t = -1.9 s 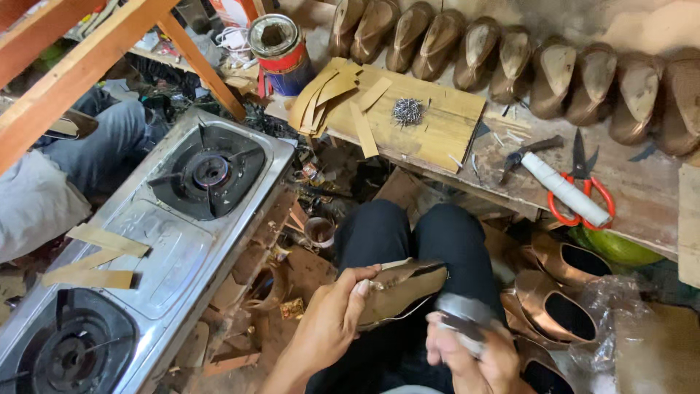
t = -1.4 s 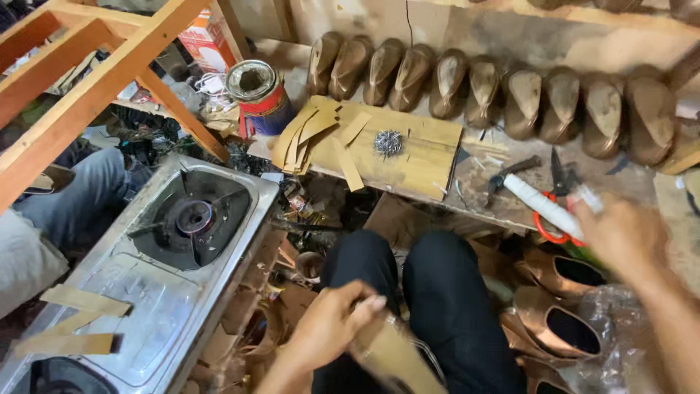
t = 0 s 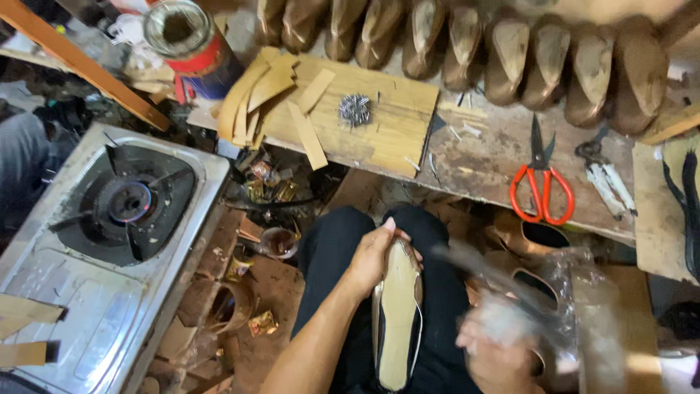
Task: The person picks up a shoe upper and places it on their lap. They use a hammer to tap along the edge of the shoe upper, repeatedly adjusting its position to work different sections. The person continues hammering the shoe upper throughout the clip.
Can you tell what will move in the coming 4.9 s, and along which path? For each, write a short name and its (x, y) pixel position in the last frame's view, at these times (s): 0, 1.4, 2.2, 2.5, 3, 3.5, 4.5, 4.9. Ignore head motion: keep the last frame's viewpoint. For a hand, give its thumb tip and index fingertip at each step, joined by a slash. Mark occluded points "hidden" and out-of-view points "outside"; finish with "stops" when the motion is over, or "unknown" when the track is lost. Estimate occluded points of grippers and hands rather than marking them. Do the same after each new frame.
bronze shoe upper on a last: (397, 313) (399, 311) (399, 308) (398, 309) (399, 346) (370, 347) (363, 333) (386, 301)
hammer with white-wrapped handle: (505, 306) (529, 244) (532, 259) (510, 282) (524, 282) (495, 314) (513, 161) (524, 176)
left hand: (389, 223)/(407, 241) (385, 224)/(409, 243) (381, 222)/(408, 244) (380, 224)/(405, 239) (369, 271)/(408, 292) (322, 278)/(361, 292) (312, 263)/(351, 275) (302, 218)/(340, 217)
right hand: (476, 328)/(473, 307) (495, 279)/(499, 243) (525, 281)/(527, 236) (489, 296)/(492, 268) (520, 324)/(512, 285) (482, 333)/(476, 288) (513, 185)/(525, 156) (400, 320)/(392, 295)

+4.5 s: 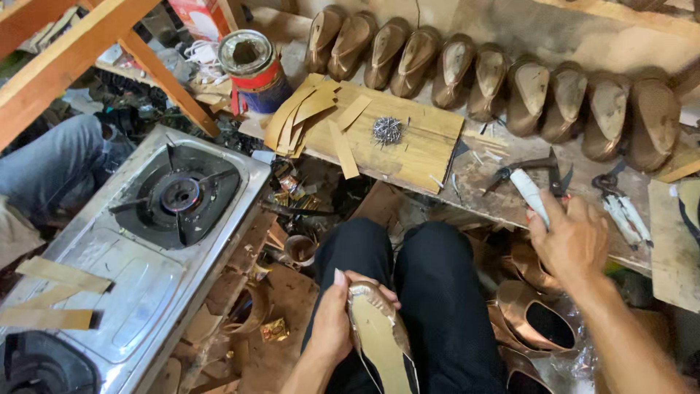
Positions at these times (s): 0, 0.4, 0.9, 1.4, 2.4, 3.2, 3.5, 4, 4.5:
bronze shoe upper on a last: (381, 341) (404, 315) (408, 310) (406, 327) (431, 356) (437, 345) (420, 302) (414, 286) (410, 305)
pincers with white-wrapped handles: (620, 207) (620, 207) (620, 207) (620, 207) (620, 207) (620, 207) (620, 207) (615, 198) (679, 185)
hammer with white-wrapped handle: (532, 193) (542, 207) stops
left hand: (338, 270)/(373, 286) (335, 227)/(370, 229) (371, 230)/(413, 227) (373, 249)/(415, 262) (453, 361)/(440, 274) (459, 340)/(439, 268) (439, 298)/(414, 227) (433, 287)/(408, 221) (432, 283)/(408, 225)
right hand: (531, 216)/(543, 190) (414, 339)/(407, 314) (437, 345)/(440, 318) outside/(434, 382) (457, 327)/(448, 296) (462, 314)/(459, 292) (492, 265)/(494, 251) (596, 210)/(617, 198) (669, 206)/(677, 197)

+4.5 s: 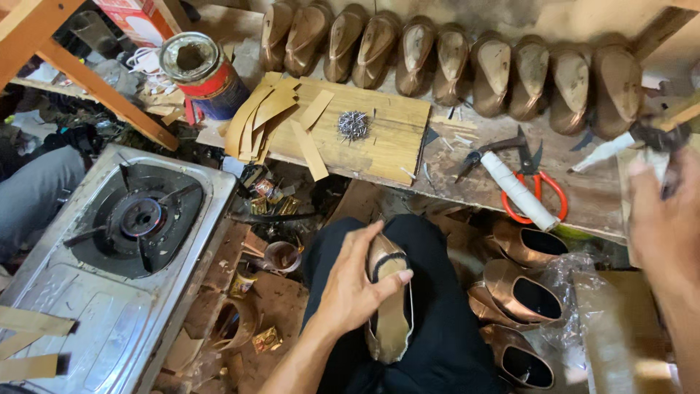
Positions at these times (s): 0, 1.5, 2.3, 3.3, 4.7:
bronze shoe upper on a last: (389, 300) (376, 278) (404, 285) (380, 276) (382, 319)
pincers with white-wrapped handles: (640, 147) (387, 137) (457, 307) (403, 264) (439, 346)
left hand: (409, 275)/(380, 218) (389, 266)/(359, 209) (413, 292)/(393, 231) (386, 268)/(367, 208) (374, 296)/(363, 253)
right hand: (633, 169)/(639, 159) (402, 153)/(401, 158) (466, 323)/(463, 323) (400, 271)/(404, 242) (438, 355)/(426, 351)

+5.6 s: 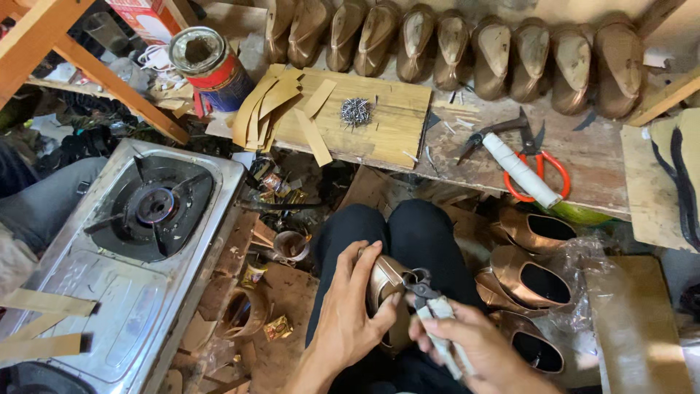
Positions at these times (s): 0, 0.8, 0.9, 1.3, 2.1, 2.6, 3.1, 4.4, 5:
bronze shoe upper on a last: (389, 295) (409, 285) (405, 283) (401, 284) (410, 283) (400, 286) (397, 295) (398, 288) (115, 165)
pincers with white-wrapped handles: (435, 317) (463, 297) (445, 289) (438, 282) (444, 280) (439, 280) (447, 332) (440, 349) (434, 325)
left hand: (395, 299)/(378, 244) (413, 295)/(409, 236) (408, 287)/(402, 229) (404, 278)/(397, 223) (419, 279)/(418, 221) (403, 271)/(400, 226) (389, 277)/(390, 240) (368, 321)/(373, 283) (155, 194)/(101, 178)
right hand: (427, 322)/(409, 305) (452, 306)/(450, 315) (438, 303)/(424, 290) (431, 292)/(420, 288) (453, 298)/(437, 260) (462, 305)/(436, 259) (450, 346)/(438, 312) (435, 328)/(434, 302) (420, 308)/(418, 286)

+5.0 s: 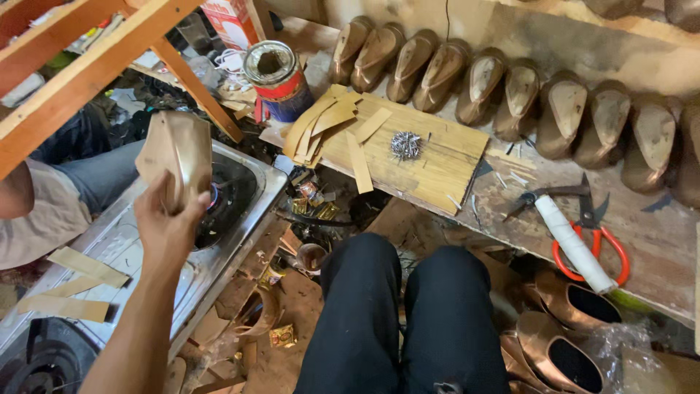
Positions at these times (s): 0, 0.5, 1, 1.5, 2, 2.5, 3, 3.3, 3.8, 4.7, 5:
bronze shoe upper on a last: (176, 162) (216, 211) (413, 299) (416, 300) (422, 295) (423, 295) (420, 293) (424, 291) (426, 290) stops
pincers with white-wrapped handles: (446, 389) (446, 389) (417, 349) (413, 350) (408, 336) (428, 342) (424, 331) (423, 339) (430, 323) (445, 321) (449, 328)
left hand: (204, 196)/(162, 171) (216, 273)/(194, 227) (374, 310)/(380, 290) (384, 330)/(389, 299) (393, 307)/(402, 284) (390, 329)/(409, 291) (391, 304)/(404, 281) (396, 311)/(412, 282) (394, 311)/(414, 281) (415, 309)/(425, 282) (420, 311)/(433, 279)
right hand: (434, 365)/(436, 340) (429, 361)/(430, 340) (418, 362)/(408, 349) (425, 380)/(418, 333) (421, 360)/(421, 322) (434, 364)/(429, 343) (429, 342)/(426, 309) (429, 357)/(425, 320) (440, 343)/(432, 306) (454, 347)/(450, 306) (457, 348)/(447, 309)

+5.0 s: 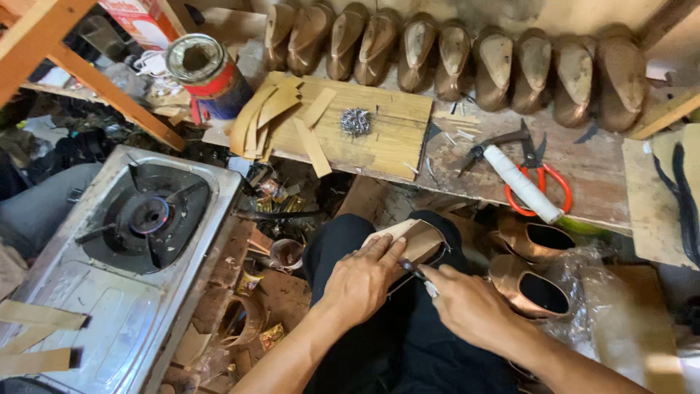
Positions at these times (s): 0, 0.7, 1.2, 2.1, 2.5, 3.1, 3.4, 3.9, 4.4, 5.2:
bronze shoe upper on a last: (399, 252) (401, 255) (401, 256) (409, 260) (404, 259) (394, 258) (391, 256) (392, 252) (390, 251) (382, 254)
pincers with white-wrapped handles: (423, 280) (437, 285) (445, 286) (452, 276) (477, 277) (436, 276) (445, 295) (408, 281) (394, 285) (402, 305)
left hand: (394, 271)/(400, 238) (397, 266)/(405, 232) (407, 263)/(410, 234) (409, 269)/(417, 240) (400, 263)/(412, 226) (377, 292)/(382, 241) (372, 285)/(370, 240) (373, 285)/(370, 237) (372, 283)/(370, 235) (380, 262)/(379, 238)
right hand: (433, 297)/(419, 264) (436, 294)/(436, 291) (446, 290)/(443, 290) (460, 297)/(454, 263) (465, 285)/(469, 277) (432, 283)/(444, 283) (421, 286)/(423, 276) (404, 290)/(413, 292) (397, 293)/(412, 296) (399, 313)/(411, 313)

